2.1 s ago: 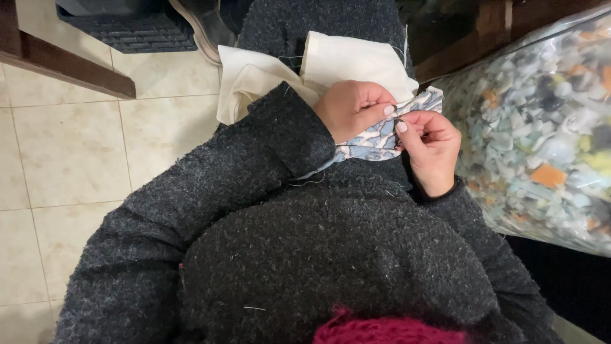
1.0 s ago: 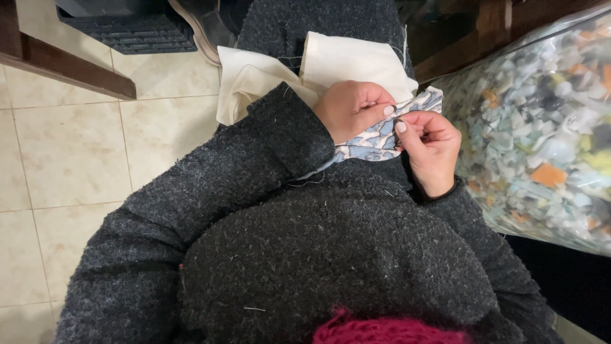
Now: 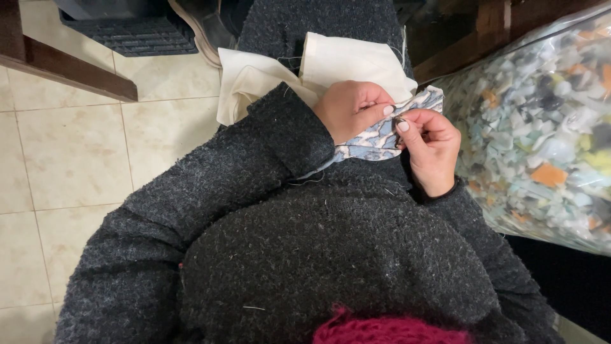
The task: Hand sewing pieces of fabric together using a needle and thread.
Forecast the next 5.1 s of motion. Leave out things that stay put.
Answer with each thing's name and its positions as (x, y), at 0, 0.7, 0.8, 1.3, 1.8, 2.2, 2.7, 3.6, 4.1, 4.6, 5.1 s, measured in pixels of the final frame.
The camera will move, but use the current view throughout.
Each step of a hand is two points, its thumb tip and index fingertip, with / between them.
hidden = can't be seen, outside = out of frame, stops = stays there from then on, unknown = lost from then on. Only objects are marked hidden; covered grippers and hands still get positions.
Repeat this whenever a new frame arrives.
blue patterned fabric with cream lining: (372, 140) (376, 140) (377, 139) (349, 167) (361, 143) stops
small metal sewing tool: (398, 127) (405, 133) (413, 130) (369, 163) (385, 134) stops
left hand: (390, 113)/(393, 110) (398, 105)/(396, 106) (393, 103)/(392, 107) (359, 141)/(357, 138) (374, 116)/(375, 120) (373, 119)/(380, 119) stops
right hand: (402, 124)/(403, 118) (409, 125)/(412, 124) (421, 118)/(424, 117) (373, 165)/(373, 156) (389, 130)/(389, 127) stops

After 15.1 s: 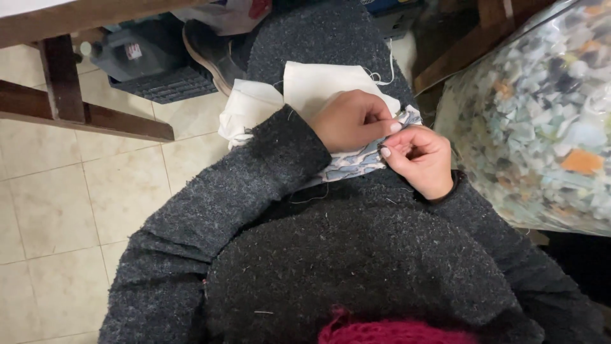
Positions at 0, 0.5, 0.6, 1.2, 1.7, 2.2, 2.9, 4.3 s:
small metal sewing tool: (382, 152) (394, 148) (397, 147) (392, 147) stops
left hand: (396, 129)/(384, 129) (387, 124)/(387, 133) (392, 135)/(394, 134) (381, 146)/(386, 128) (384, 127)/(387, 129) stops
right hand: (385, 150)/(387, 147) (397, 145)/(400, 142) (401, 142)/(402, 140) (396, 144)/(400, 141) (398, 141)/(401, 140) (396, 140)/(400, 138) stops

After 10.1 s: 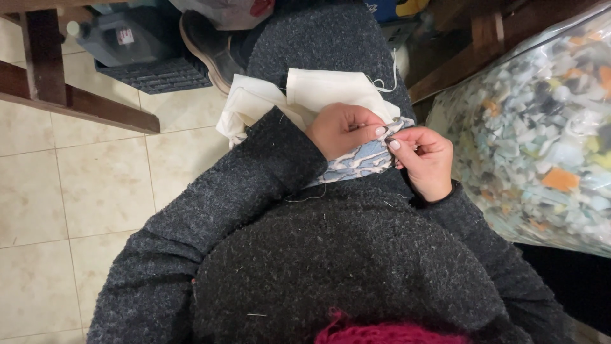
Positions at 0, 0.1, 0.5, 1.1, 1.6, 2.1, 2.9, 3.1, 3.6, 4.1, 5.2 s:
right hand: (395, 142)/(394, 138) (395, 142)/(395, 138) (394, 142)/(395, 139) (394, 143)/(395, 140) (403, 151)/(404, 150) (398, 143)/(399, 140) stops

